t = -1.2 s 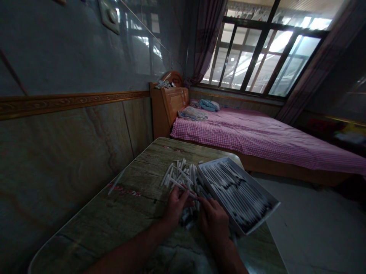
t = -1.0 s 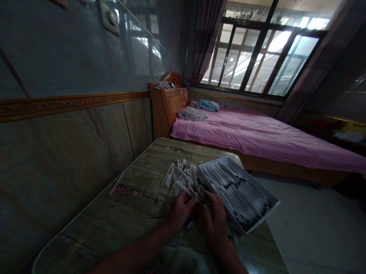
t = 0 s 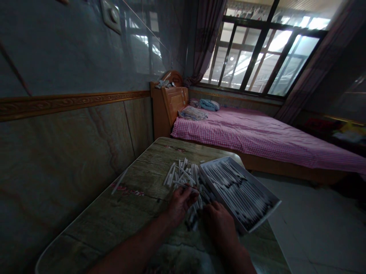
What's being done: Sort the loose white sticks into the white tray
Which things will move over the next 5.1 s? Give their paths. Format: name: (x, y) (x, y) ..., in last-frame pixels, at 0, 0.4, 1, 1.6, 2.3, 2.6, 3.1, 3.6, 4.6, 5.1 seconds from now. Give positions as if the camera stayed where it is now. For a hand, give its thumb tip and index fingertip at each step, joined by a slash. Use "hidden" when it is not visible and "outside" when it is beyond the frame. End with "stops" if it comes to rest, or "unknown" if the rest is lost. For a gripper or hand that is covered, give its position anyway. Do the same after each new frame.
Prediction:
white pen barrel: (190, 189) (194, 194) (193, 194) (191, 193) (193, 195) (191, 194) (194, 197) (193, 197) (240, 205) (239, 209)
left hand: (193, 188)/(190, 187) (198, 195)/(194, 192) (201, 197)/(197, 195) (199, 195)/(195, 195) (203, 200)/(198, 198) (202, 199)/(197, 197) (203, 200)/(198, 198) (205, 204)/(199, 201) (194, 191)/(194, 194) (194, 191)/(195, 194)
right hand: (207, 211)/(204, 215) (211, 204)/(210, 198) (207, 205)/(208, 200) (207, 204)/(205, 198) (209, 203)/(206, 213) (205, 203)/(204, 212) (208, 204)/(205, 215) (209, 203)/(207, 215) (239, 199)/(239, 207) (238, 207)/(239, 215)

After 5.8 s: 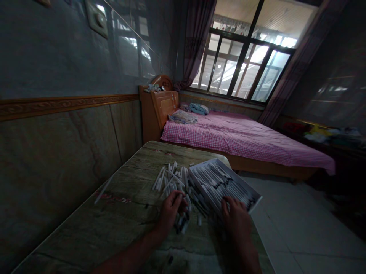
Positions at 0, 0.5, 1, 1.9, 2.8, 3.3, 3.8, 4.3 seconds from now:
right hand: (223, 202)/(221, 201) (217, 203)/(214, 200) (179, 243)/(184, 236) outside/(157, 250) (187, 216)/(183, 214) (190, 209)/(188, 212) (191, 210)/(187, 209) (196, 207)/(194, 205)

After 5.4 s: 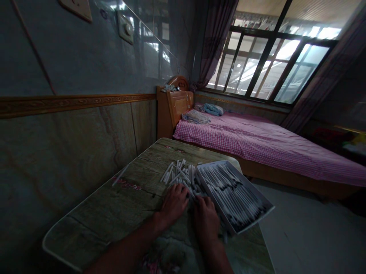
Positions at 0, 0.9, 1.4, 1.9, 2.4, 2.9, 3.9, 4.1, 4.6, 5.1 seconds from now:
white pen barrel: hidden hidden hidden (184, 197) (180, 181) (174, 178) (169, 174) (170, 174) (188, 191) (184, 187)
left hand: (187, 199)/(188, 195) (185, 193)/(191, 193) (186, 191)/(189, 188) (184, 194)/(190, 188) (181, 184)/(179, 178) (178, 179)/(178, 180) (176, 177)/(175, 180) (178, 179)/(177, 180) (191, 193)/(191, 195) (184, 183)/(182, 184)
right hand: (199, 206)/(196, 198) (200, 207)/(199, 209) (203, 208)/(202, 211) (197, 207)/(198, 208) (202, 204)/(202, 207) (200, 207)/(198, 209) (198, 214)/(196, 214) (198, 214)/(196, 214) (195, 205)/(196, 208) (208, 202)/(205, 201)

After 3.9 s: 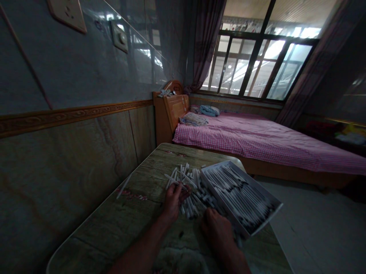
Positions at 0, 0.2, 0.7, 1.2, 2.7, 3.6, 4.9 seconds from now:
white pen barrel: (175, 181) (176, 180) (196, 197) (192, 192) (195, 196) stops
left hand: (183, 184)/(181, 186) (186, 185)/(183, 186) (200, 198)/(200, 201) (192, 189)/(189, 189) (198, 196)/(196, 196) (202, 200)/(199, 199) (203, 201)/(200, 200)
right hand: (208, 219)/(206, 219) (208, 219)/(206, 220) (205, 210)/(206, 213) (218, 206)/(214, 205) (207, 207)/(203, 204) (207, 206)/(205, 208) (205, 205)/(204, 212)

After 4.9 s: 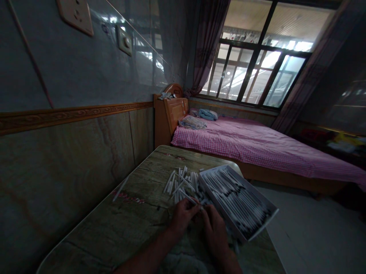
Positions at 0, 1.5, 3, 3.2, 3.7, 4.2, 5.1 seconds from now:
white pen barrel: (190, 199) (192, 199) (220, 205) (235, 204) (245, 221) (248, 227) hidden
left hand: (202, 205)/(198, 204) (203, 205)/(199, 205) (192, 193)/(192, 197) (192, 193)/(192, 198) (190, 193)/(191, 197) (182, 190)/(184, 192) unknown
right hand: (203, 210)/(201, 216) (204, 210)/(201, 221) (221, 204)/(218, 210) (233, 204)/(231, 209) (246, 218)/(245, 227) (243, 236)/(241, 240) (190, 236)/(184, 229)

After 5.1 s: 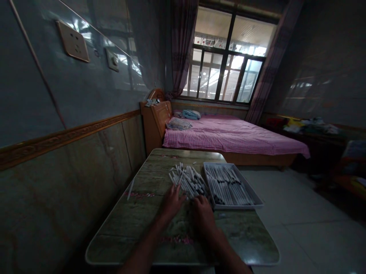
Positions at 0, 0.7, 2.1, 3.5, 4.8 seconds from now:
white pen barrel: hidden hidden (168, 178) (162, 189) (165, 188)
right hand: (195, 207)/(190, 204) (194, 213)/(188, 209) (178, 189)/(179, 182) (192, 184)/(191, 185) (196, 192)/(193, 185)

